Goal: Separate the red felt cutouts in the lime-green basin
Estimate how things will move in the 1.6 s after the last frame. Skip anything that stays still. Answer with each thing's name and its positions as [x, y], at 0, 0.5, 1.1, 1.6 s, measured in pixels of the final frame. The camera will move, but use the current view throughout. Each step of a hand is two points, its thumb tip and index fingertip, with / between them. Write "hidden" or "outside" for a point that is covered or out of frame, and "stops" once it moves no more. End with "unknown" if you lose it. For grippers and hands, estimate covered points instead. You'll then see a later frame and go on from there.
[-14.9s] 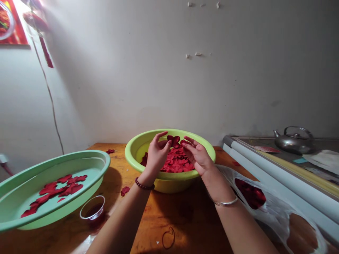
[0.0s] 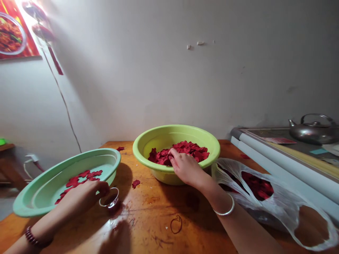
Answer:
stack of red felt cutouts: [171, 155] [166, 161] [167, 156] [188, 140]
right hand: [171, 158]/[169, 156] [165, 163]/[163, 161] [166, 153]/[163, 155] [188, 138]/[187, 137]

